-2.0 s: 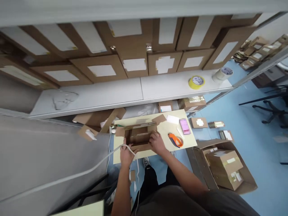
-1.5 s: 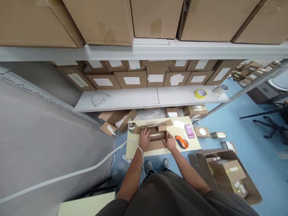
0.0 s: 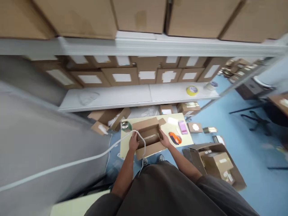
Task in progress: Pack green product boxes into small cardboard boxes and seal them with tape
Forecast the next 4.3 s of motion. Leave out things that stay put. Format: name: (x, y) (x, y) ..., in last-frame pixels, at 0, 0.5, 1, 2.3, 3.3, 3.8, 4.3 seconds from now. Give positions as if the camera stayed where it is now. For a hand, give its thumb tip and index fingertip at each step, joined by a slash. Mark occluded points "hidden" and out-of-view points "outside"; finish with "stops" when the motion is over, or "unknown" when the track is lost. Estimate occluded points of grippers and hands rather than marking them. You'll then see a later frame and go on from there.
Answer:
small cardboard box: (148, 137) (150, 143) (151, 144) outside outside outside outside
left hand: (136, 140)/(138, 131) (139, 149)/(137, 140) (146, 159)/(145, 156) outside outside outside outside
right hand: (161, 140)/(159, 130) (161, 140)/(160, 132) (161, 141)/(158, 129) outside outside outside outside

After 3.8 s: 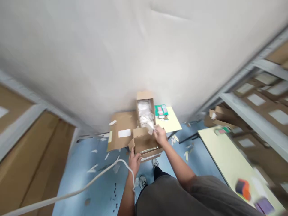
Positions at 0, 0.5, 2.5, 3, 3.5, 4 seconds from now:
small cardboard box: (146, 144) (177, 146) (242, 146) stops
green product box: (221, 131) (221, 131) (217, 126) (226, 127) (231, 148) (224, 152)
small wad of white packing paper: (150, 128) (167, 151) (231, 153) stops
left hand: (140, 157)/(141, 157) (166, 153)/(165, 155) (222, 122)/(226, 121) (233, 118)/(238, 117) (231, 139)/(238, 137) (220, 143)/(225, 143)
right hand: (154, 131)/(152, 129) (178, 146)/(178, 139) unknown

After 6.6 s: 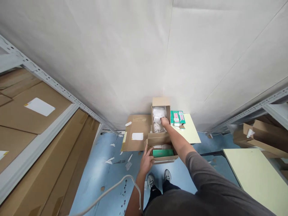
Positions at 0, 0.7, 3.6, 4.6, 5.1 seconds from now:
small cardboard box: (162, 149) (164, 151) outside outside outside
green product box: (163, 153) (162, 157) (273, 174) hidden hidden
large wad of white packing paper: (161, 122) (164, 141) (287, 185) hidden hidden
right hand: (162, 122)/(160, 121) (166, 150)/(164, 145) outside (286, 199)/outside outside

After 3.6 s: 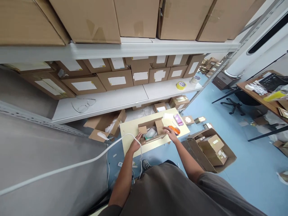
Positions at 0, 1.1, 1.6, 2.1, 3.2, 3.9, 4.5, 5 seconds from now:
orange and blue tape dispenser: (175, 130) (175, 130) (175, 130) (173, 130) (159, 119) (158, 127) (158, 126) (156, 127)
right hand: (164, 130)/(163, 128) (159, 131)/(157, 125) (163, 129)/(160, 124) (172, 134)/(171, 129) (160, 122)/(161, 123) (159, 129)/(161, 128) (158, 129)/(162, 127) (157, 129)/(160, 128)

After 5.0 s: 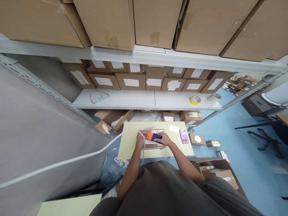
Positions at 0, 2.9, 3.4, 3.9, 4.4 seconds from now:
small cardboard box: (152, 139) (135, 135) (135, 136) (156, 137) (155, 137)
orange and blue tape dispenser: (154, 137) (144, 130) (140, 133) (161, 135) (160, 134)
left hand: (148, 133)/(148, 134) (122, 130)/(125, 132) (131, 129)/(131, 129) (151, 130)/(151, 131) (150, 130)/(150, 130)
right hand: (154, 140)/(158, 140) (140, 133)/(147, 131) (137, 136)/(145, 133) (159, 137)/(165, 135) (157, 135)/(164, 134)

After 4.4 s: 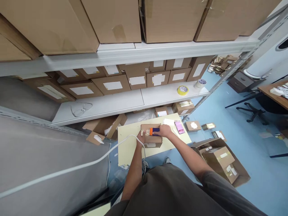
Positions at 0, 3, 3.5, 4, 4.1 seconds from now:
small cardboard box: (151, 136) hidden (136, 143) (140, 139) (142, 138)
orange and blue tape dispenser: (155, 131) (153, 135) (136, 142) (164, 135) (162, 135)
right hand: (152, 133)/(159, 130) (150, 137)/(159, 135) (132, 146)/(141, 139) (160, 137)/(166, 133) (159, 138)/(163, 135)

